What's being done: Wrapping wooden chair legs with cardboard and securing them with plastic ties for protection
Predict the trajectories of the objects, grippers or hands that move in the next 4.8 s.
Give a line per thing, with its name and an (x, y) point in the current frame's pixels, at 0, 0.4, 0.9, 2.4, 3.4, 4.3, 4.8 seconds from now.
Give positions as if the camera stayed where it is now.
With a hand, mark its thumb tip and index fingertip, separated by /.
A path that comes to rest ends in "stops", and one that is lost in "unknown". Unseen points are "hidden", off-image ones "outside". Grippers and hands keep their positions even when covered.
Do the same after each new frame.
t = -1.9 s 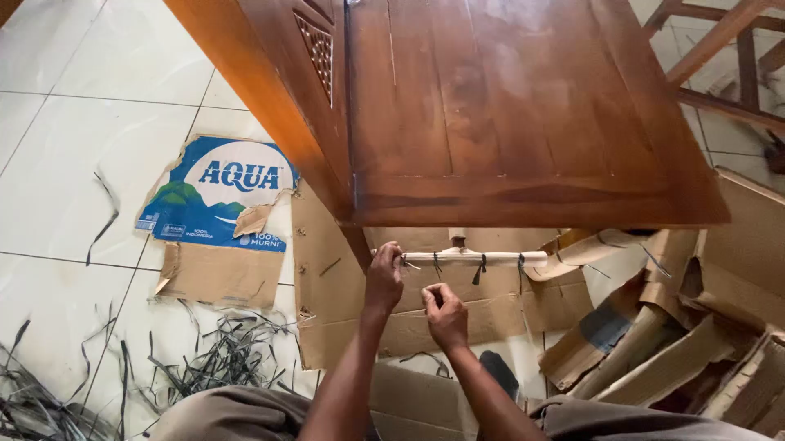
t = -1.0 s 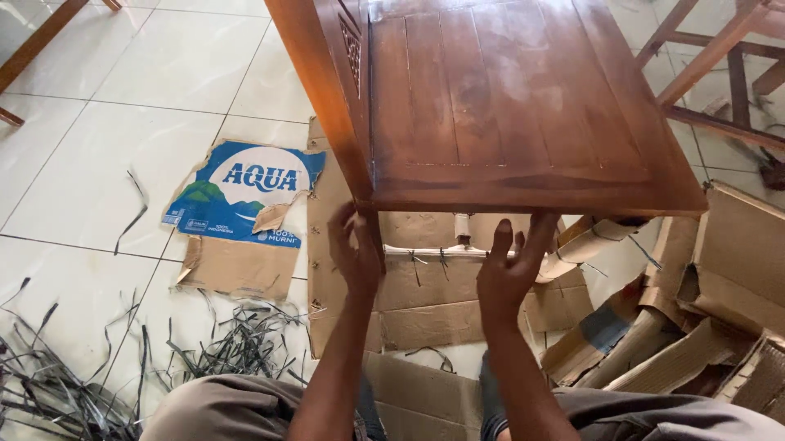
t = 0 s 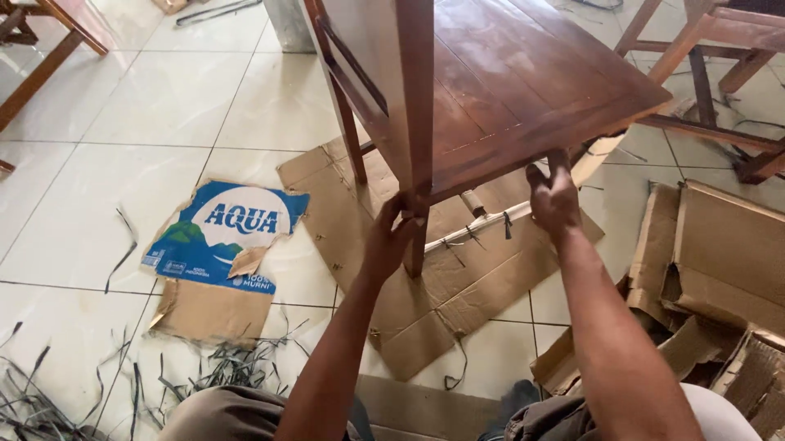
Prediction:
long cardboard strip: hidden hidden hidden (647, 391) (465, 297) (411, 230) (410, 230)
left hand: (420, 222)/(402, 194) (421, 229)/(404, 199) (434, 312)/(433, 304) (484, 367)/(485, 367) (450, 298)/(449, 291) (413, 237)/(399, 212) (411, 238)/(393, 214)
right hand: (526, 173)/(541, 137) (511, 238)/(514, 230) (475, 331)/(473, 323) (618, 413)/(628, 421) (455, 330)/(465, 314) (413, 242)/(432, 234) (408, 244)/(428, 222)

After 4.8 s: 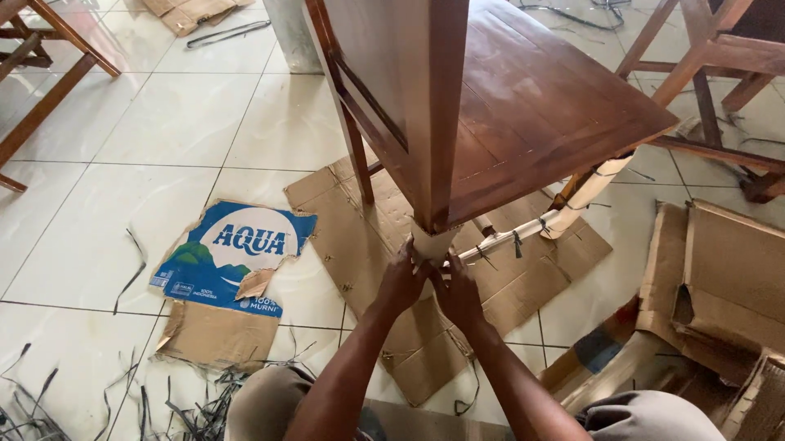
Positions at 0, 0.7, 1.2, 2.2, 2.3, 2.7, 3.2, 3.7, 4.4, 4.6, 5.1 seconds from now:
brown wooden chair: (476, 113) (476, 113) (476, 113) (476, 113) (476, 113) (476, 113) (476, 113) (470, 117) (444, 130) (445, 131) (435, 134)
large flattened cardboard sheet: (442, 250) (442, 250) (442, 250) (442, 250) (442, 250) (442, 250) (442, 250) (442, 250) (427, 262) stops
long cardboard strip: (429, 255) (427, 258) (425, 257) (425, 255) (425, 255) (426, 256) (425, 261) (422, 260) (415, 273) (420, 276) (419, 279)
left hand: (430, 263)/(412, 239) (434, 265)/(414, 244) (432, 266)/(413, 243) (427, 263)/(406, 227) (425, 263)/(406, 230) (423, 261)/(419, 245) (428, 268)/(425, 250) (445, 269)/(426, 256) (447, 275)/(421, 259) (449, 279)/(423, 265) (451, 281)/(424, 267)
right hand: (428, 269)/(446, 247) (432, 266)/(451, 249) (433, 266)/(441, 249) (416, 264)/(438, 254) (416, 263)/(438, 255) (417, 264)/(439, 263) (434, 261)/(444, 249) (469, 237)/(483, 208) (462, 255)/(477, 212) (464, 262)/(483, 220) (468, 264)/(484, 221)

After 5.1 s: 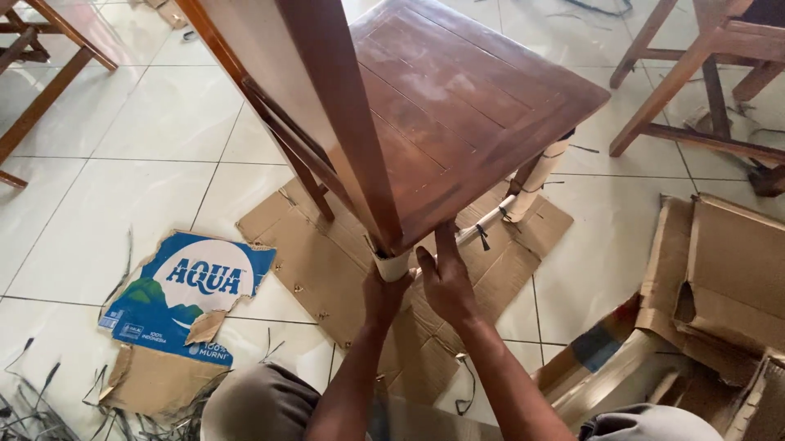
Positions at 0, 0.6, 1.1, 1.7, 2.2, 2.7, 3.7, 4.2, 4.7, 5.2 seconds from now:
brown wooden chair: (405, 120) (420, 124) stops
long cardboard strip: (391, 267) (392, 269) (397, 274) (399, 275) (399, 279) (396, 281) (392, 290) stops
black plastic tie: hidden hidden hidden hidden hidden hidden hidden hidden (260, 423) (267, 374)
left hand: (416, 270)/(392, 256) (420, 272)/(391, 260) (424, 285)/(389, 266) (426, 289)/(382, 264) (415, 300)/(396, 283) (418, 304)/(373, 273) (319, 404)/(300, 391) outside/(257, 438) (254, 428)/(260, 422) (271, 374)/(261, 365)
right hand: (421, 252)/(439, 209) (443, 259)/(456, 229) (438, 307)/(450, 283) (430, 311)/(441, 291) (414, 313)/(421, 282) (418, 320)/(427, 291) (345, 410)/(345, 400) (334, 422)/(333, 410) (330, 423)/(327, 412) (283, 382)/(276, 374)

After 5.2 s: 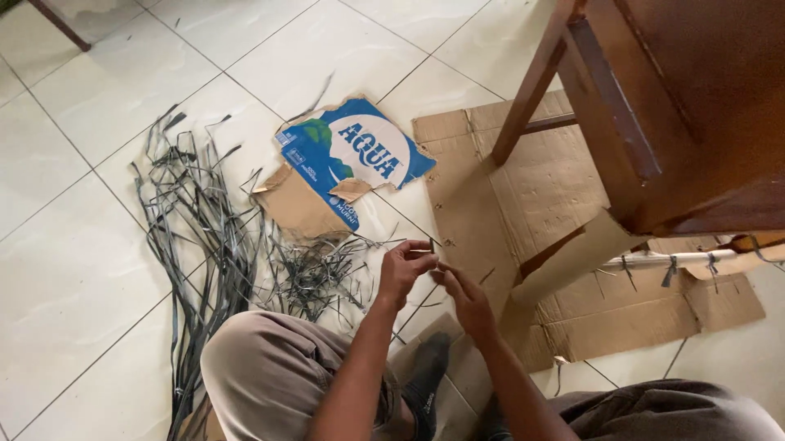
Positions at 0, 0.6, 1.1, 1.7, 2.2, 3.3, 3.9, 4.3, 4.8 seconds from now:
long cardboard strip: (572, 260) (572, 260) (583, 247) (594, 235) (600, 231) (605, 241) (610, 238) (617, 238) (623, 235)
black plastic tie: (434, 257) (507, 276) (622, 296) (660, 251) (630, 239) (588, 219) (583, 217) (602, 226) (608, 232)
left hand: (440, 260)/(429, 247) (492, 245)/(484, 238) (614, 273)/(582, 221) (614, 245)/(601, 198) (593, 252)/(604, 197) (592, 202)/(592, 200) (586, 218)/(582, 217) (598, 224)/(596, 228) (603, 229)/(604, 230)
right hand: (448, 272)/(439, 262) (519, 289)/(515, 299) (639, 296)/(630, 305) (666, 245)/(662, 247) (596, 229)/(625, 237) (605, 222)/(623, 253) (604, 220)/(635, 235) (612, 236)/(637, 245) (616, 241)/(629, 251)

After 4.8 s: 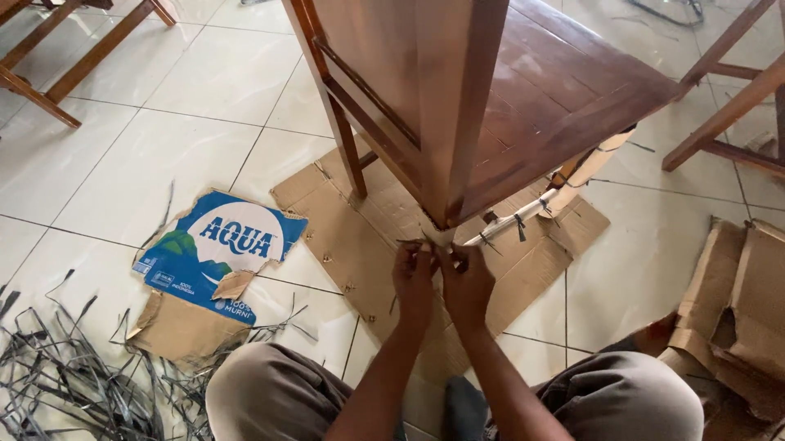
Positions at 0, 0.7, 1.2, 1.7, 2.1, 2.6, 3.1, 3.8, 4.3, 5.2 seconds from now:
black plastic tie: (432, 246) (434, 263) (433, 258) (432, 266) (439, 260) (433, 257) stops
left hand: (426, 246)/(427, 247) (431, 262)/(429, 260) (429, 266)/(429, 263) (435, 279)/(435, 272) (434, 275)/(435, 271) (427, 266)/(429, 265) (428, 268)/(429, 267) (430, 264)/(433, 261) (426, 267)/(429, 262) (424, 263)/(425, 263)
right hand: (441, 251)/(455, 254) (431, 294)/(428, 290) (436, 256)/(437, 258) (434, 266)/(435, 263) (444, 267)/(443, 259) (448, 270)/(437, 261) (442, 268)/(434, 261) (442, 266)/(442, 261) (444, 266)/(439, 264) (436, 268)/(432, 267)

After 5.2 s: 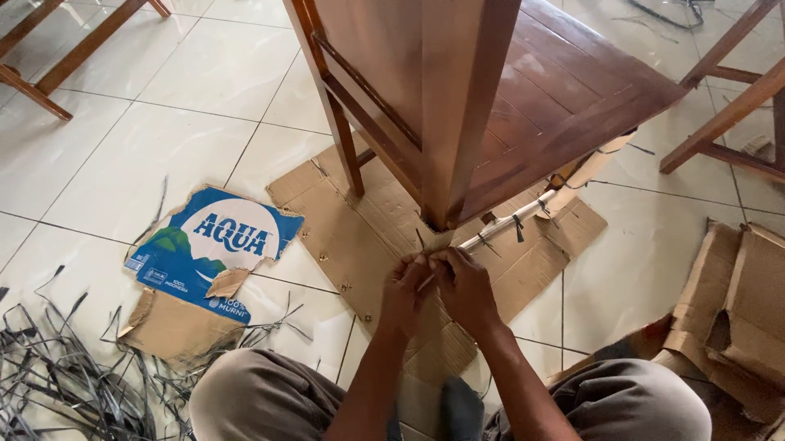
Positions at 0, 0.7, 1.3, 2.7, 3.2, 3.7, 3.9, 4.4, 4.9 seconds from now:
left hand: (422, 258)/(422, 258) (412, 233)/(410, 235) (407, 241)/(406, 244) (430, 251)/(433, 244) (431, 250)/(437, 247) (430, 250)/(436, 246) stops
right hand: (434, 263)/(430, 262) (451, 258)/(449, 256) (453, 261)/(452, 257) (440, 256)/(438, 254) (444, 255)/(443, 249) (444, 254)/(440, 249) stops

